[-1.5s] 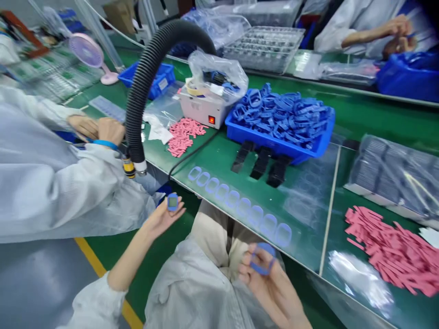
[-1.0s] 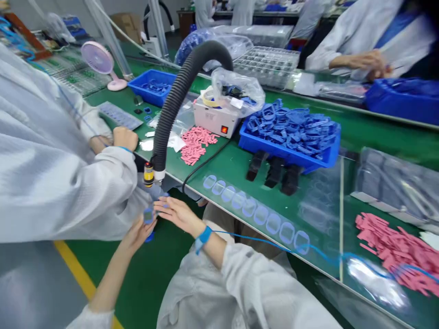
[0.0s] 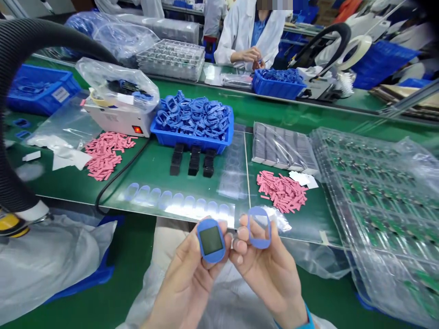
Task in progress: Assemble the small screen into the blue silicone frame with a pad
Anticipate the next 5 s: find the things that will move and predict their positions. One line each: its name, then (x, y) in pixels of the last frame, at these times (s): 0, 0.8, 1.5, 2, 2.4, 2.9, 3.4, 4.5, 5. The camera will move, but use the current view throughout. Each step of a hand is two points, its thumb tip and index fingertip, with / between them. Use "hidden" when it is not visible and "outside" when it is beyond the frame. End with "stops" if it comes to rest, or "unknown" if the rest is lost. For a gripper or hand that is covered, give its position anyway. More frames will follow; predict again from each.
blue frame with small screen: (211, 240) (255, 223) (263, 226) (370, 218) (342, 207) (280, 212) (254, 218) (228, 222) (228, 229)
clear lens cover with blue rim: (259, 228) (280, 229) hidden hidden hidden hidden hidden hidden hidden
left hand: (201, 232)/(214, 221) (247, 220)/(250, 209) (257, 238)/(260, 220) unknown
right hand: (273, 222)/(247, 219) (273, 241)/(283, 214) (270, 241)/(272, 211) (359, 239)/(384, 205) (344, 232)/(361, 201) (283, 215)/(282, 214) (262, 219)/(259, 215) (234, 228)/(230, 223) (229, 230)/(226, 220)

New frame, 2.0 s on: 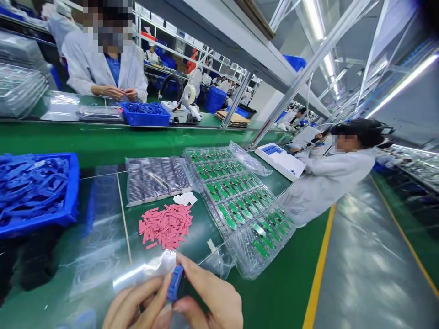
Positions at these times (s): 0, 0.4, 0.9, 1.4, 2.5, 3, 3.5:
blue frame with small screen: (175, 283) (142, 300) outside outside outside outside outside
right hand: (173, 317)/(178, 263) outside/(152, 283) outside outside outside outside outside

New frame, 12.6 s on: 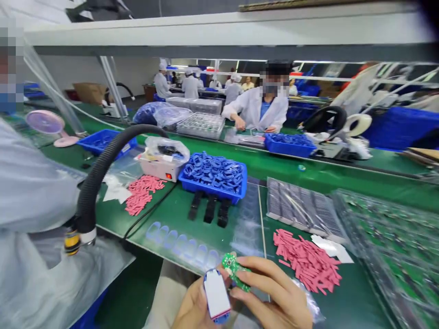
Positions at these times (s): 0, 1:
blue frame with small screen: (217, 295) (194, 274)
small green circuit board: (236, 271) (204, 270)
left hand: (205, 284)/(226, 271) (191, 281)/(191, 258)
right hand: (242, 287)/(239, 278) (207, 284)/(205, 258)

